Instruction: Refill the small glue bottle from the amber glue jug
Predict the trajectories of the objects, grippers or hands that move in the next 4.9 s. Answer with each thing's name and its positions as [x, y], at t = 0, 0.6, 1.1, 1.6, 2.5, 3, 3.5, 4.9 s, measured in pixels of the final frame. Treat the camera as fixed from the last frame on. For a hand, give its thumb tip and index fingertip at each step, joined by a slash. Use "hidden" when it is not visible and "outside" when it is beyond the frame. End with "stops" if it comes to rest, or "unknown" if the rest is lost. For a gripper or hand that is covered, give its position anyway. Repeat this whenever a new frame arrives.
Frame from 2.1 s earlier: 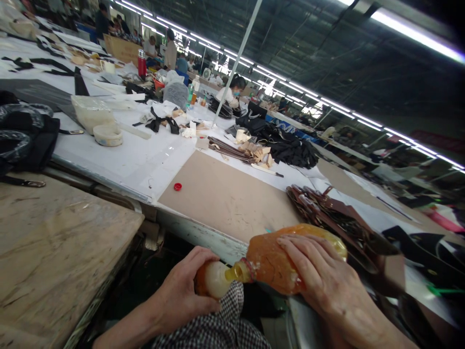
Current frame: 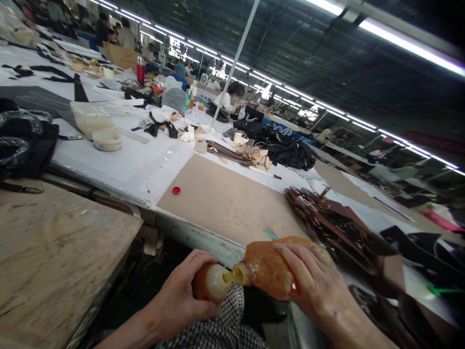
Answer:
large amber glue jug: [280, 268] [268, 275] [267, 276] [267, 276] [265, 279] stops
right hand: [284, 269]/[275, 247] [268, 281]/[268, 255] [268, 285]/[267, 256] [270, 279]/[267, 257] [269, 282]/[267, 257] [268, 282]/[267, 256] [268, 283]/[268, 259] [266, 287]/[268, 259]

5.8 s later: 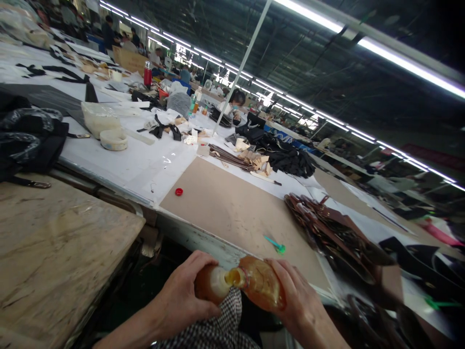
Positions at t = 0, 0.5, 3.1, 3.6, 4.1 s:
large amber glue jug: [262, 283] [262, 284] hidden hidden [302, 298]
small glue bottle: [214, 284] [213, 284] [204, 265] [198, 240] [213, 197]
left hand: [215, 316]/[221, 271] [217, 315]/[222, 271] [209, 293]/[215, 255] [209, 252]/[203, 225] [220, 205]/[214, 190]

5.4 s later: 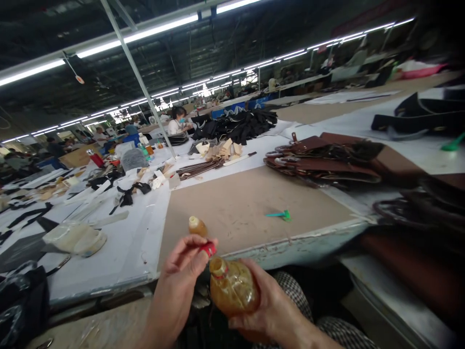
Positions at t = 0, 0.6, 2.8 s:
large amber glue jug: [234, 289] [236, 293] outside
red screw cap: [209, 249] [213, 272] hidden
left hand: [205, 250]/[204, 245] [217, 280]/[213, 267] outside
right hand: [229, 327]/[231, 270] [229, 339]/[231, 276] outside

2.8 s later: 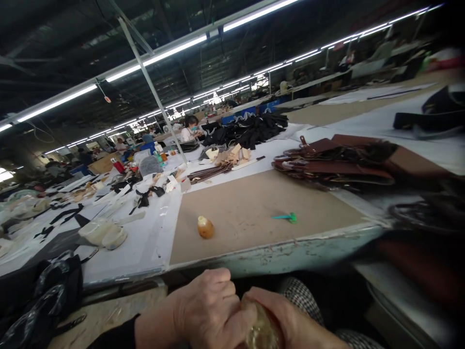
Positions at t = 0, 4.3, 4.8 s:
left hand: [259, 341]/[253, 315] [346, 306]/[341, 299] outside
right hand: outside/[246, 319] outside outside

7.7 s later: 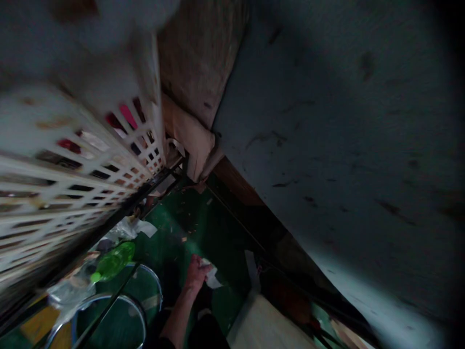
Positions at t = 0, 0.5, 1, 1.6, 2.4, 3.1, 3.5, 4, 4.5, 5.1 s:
white cloth scrap: [210, 274] outside outside hidden hidden hidden hidden hidden hidden hidden
left hand: [211, 256]/[209, 258] outside unknown

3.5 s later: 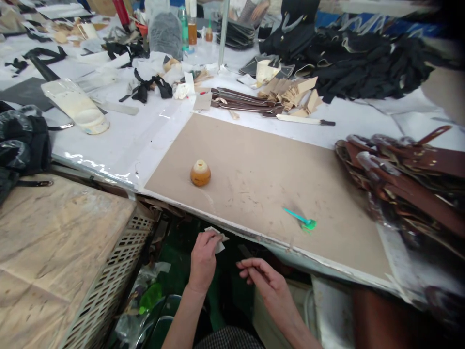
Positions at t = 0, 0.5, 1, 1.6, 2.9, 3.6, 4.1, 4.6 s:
small glue bottle: [201, 174] [201, 174] [201, 174] [201, 174] [201, 174] [201, 174] [204, 171] [216, 164]
white cloth scrap: [217, 239] [213, 239] [206, 253] [208, 273] [219, 278] [186, 241] [175, 194] [196, 178]
left hand: [216, 241]/[224, 237] [215, 241]/[209, 234] [207, 256]/[203, 251] [210, 274]/[210, 271] [219, 273]/[216, 270] [186, 235]/[179, 237] [175, 190]/[165, 187] [195, 177]/[198, 180]
right hand: [248, 265]/[240, 266] [241, 279]/[236, 280] [220, 270]/[219, 247] [215, 271]/[209, 273] [222, 278]/[216, 277] [203, 186]/[207, 158] [199, 178]/[201, 159] [212, 169]/[218, 153]

